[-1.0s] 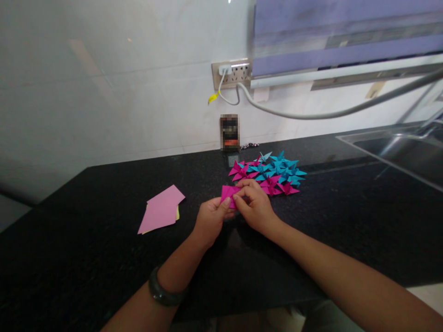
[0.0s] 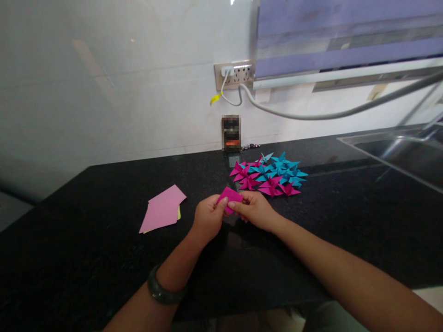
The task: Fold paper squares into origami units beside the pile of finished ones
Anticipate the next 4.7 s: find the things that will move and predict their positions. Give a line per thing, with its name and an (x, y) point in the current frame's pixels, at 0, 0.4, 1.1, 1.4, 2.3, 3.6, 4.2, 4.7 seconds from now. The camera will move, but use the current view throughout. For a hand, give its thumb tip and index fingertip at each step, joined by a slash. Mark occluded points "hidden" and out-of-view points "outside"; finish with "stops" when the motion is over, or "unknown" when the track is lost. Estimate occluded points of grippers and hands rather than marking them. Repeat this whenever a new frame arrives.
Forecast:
left hand: (229, 199)/(232, 208) (230, 201)/(230, 212) (224, 196)/(230, 192) (227, 199)/(220, 182) (232, 200)/(232, 191) (221, 192)/(227, 203) (228, 196)/(231, 199) (225, 194)/(229, 195)
right hand: (228, 203)/(234, 208) (231, 203)/(232, 205) (240, 197)/(232, 199) (240, 199)/(233, 191) (238, 197)/(235, 199) (226, 209)/(230, 211) (235, 198)/(232, 197) (235, 205)/(226, 202)

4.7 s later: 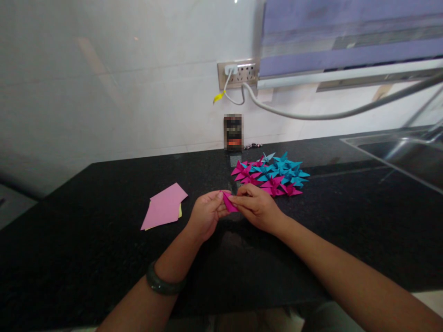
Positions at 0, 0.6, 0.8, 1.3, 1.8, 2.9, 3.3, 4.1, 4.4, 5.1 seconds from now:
magenta folded origami paper: (229, 203) (230, 203) (233, 203) (231, 207) (231, 211) (235, 203) (231, 198) (235, 209) (237, 209) (234, 201)
left hand: (227, 193)/(230, 194) (230, 195)/(232, 196) (230, 196)/(231, 197) (232, 197)/(232, 203) (230, 199)/(228, 202) (239, 206)/(236, 210) (236, 202)/(234, 205) (233, 204)/(227, 201) (234, 202)/(232, 198) (234, 201)/(231, 198)
right hand: (236, 204)/(227, 201) (232, 202)/(235, 198) (228, 208)/(233, 210) (229, 210)/(236, 215) (230, 206)/(237, 216) (235, 200)/(239, 204) (234, 197)/(239, 199) (237, 203)/(231, 200) (240, 202)/(238, 205) (235, 201)/(235, 201)

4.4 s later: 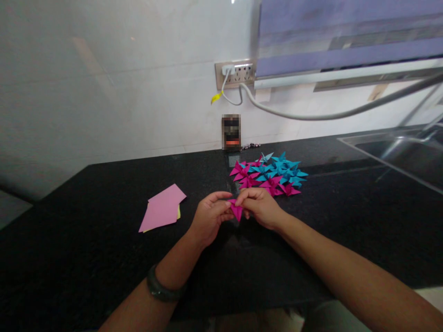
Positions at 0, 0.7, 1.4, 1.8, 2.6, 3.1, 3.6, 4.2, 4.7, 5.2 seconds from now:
magenta folded origami paper: (236, 209) (233, 202) (233, 207) (231, 205) (231, 199) (233, 204) (234, 209) (232, 207) (232, 208) (233, 197)
left hand: (232, 203)/(230, 198) (233, 202)/(230, 199) (230, 201)/(231, 207) (230, 199)/(229, 200) (225, 193)/(231, 200) (232, 201)/(229, 198) (231, 202)/(228, 198) (231, 201)/(231, 202) (231, 200)/(229, 204) (235, 204)/(233, 204)
right hand: (238, 203)/(237, 206) (233, 201)/(234, 202) (234, 203)/(236, 208) (234, 198)/(234, 204) (234, 199)/(239, 200) (233, 201)/(232, 195) (236, 203)/(234, 206) (233, 201)/(234, 205) (235, 200)/(236, 206) (235, 197)/(234, 189)

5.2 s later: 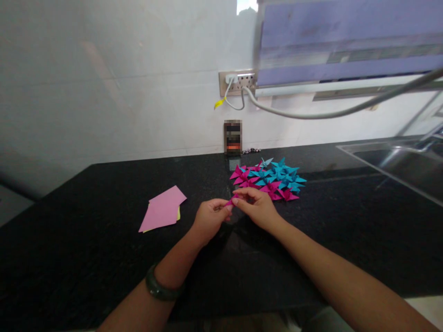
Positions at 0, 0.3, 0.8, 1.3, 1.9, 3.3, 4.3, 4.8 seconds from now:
left hand: (234, 207)/(232, 207) (225, 199)/(223, 202) (228, 199)/(227, 196) (233, 205)/(229, 196) (230, 201)/(229, 199) (232, 202)/(234, 202) (231, 200)/(236, 202) (231, 199)/(236, 207)
right hand: (234, 200)/(233, 192) (232, 206)/(230, 198) (234, 203)/(229, 203) (233, 201)/(234, 204) (237, 195)/(236, 199) (234, 208)/(226, 209) (236, 198)/(237, 203) (236, 202)/(237, 205)

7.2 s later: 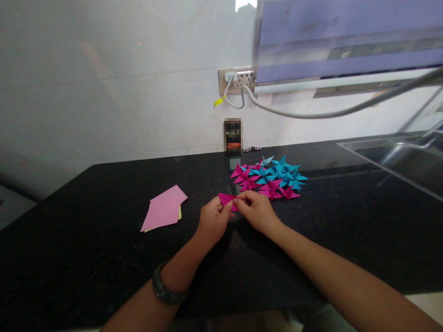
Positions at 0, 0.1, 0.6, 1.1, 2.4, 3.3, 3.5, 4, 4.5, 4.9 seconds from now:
left hand: (234, 203)/(235, 201) (234, 204)/(235, 202) (234, 201)/(233, 202) (234, 201)/(235, 205) (236, 202)/(230, 206) (237, 205)/(235, 208) (234, 203)/(231, 208) (237, 205)/(234, 211) stops
right hand: (237, 200)/(237, 204) (238, 200)/(237, 207) (239, 193)/(236, 199) (232, 200)/(237, 204) (236, 196)/(240, 202) (239, 191)/(239, 196) (232, 199)/(234, 204) stops

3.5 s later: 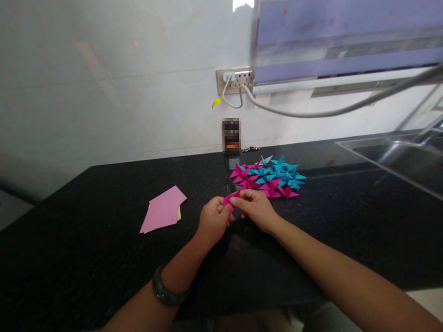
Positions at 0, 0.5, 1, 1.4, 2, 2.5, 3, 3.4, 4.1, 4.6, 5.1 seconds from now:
right hand: (231, 199)/(233, 204) (232, 198)/(231, 199) (232, 196)/(232, 200) (233, 196)/(233, 201) (236, 196)/(233, 195) (240, 194)/(234, 195) (240, 192)/(236, 198) (240, 192)/(236, 193) (231, 196)/(232, 200) (235, 191)/(229, 198) (233, 194)/(228, 197)

